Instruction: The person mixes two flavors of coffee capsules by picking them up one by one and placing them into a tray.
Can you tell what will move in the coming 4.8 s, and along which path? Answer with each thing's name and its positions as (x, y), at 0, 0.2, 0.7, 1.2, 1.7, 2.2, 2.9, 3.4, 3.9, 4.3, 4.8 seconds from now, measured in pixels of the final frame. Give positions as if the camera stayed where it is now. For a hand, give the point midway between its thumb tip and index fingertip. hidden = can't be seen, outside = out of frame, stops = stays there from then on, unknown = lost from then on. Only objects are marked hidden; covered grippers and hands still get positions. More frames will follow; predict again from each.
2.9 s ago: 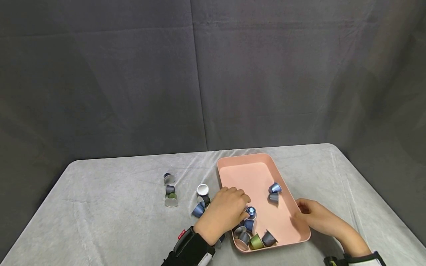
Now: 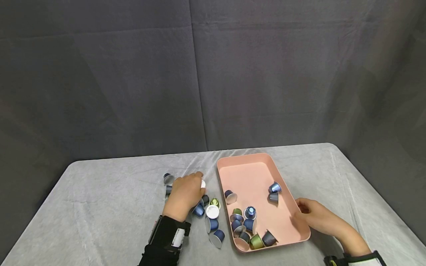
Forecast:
blue coffee capsule: (203, 185) (203, 180) (208, 179) (221, 182) (229, 188) (235, 196) (237, 202) stops
left hand: (205, 180) (204, 176) (210, 176) (223, 179) (230, 184) (235, 190) (236, 194) (231, 189) (213, 186) (191, 181) (181, 183)

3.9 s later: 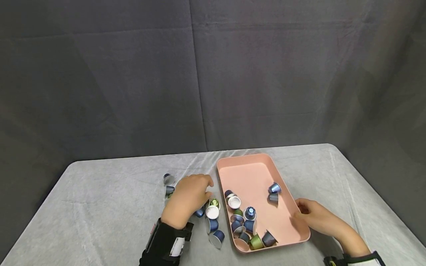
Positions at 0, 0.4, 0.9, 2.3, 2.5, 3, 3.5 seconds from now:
dark gray coffee capsule: (169, 191) hidden hidden (169, 189) (169, 188) (170, 184) (170, 177)
left hand: (213, 187) (191, 181) (181, 183) (171, 186) (173, 186) (176, 181) (176, 174)

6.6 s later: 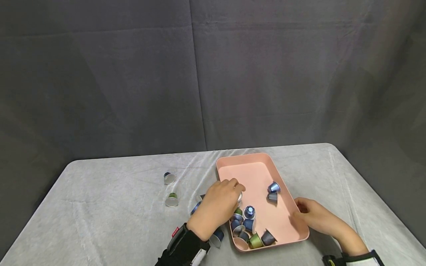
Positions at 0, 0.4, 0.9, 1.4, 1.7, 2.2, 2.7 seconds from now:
left hand: (239, 192) (238, 189) (233, 187) (229, 182) (219, 178) (205, 173) (190, 170)

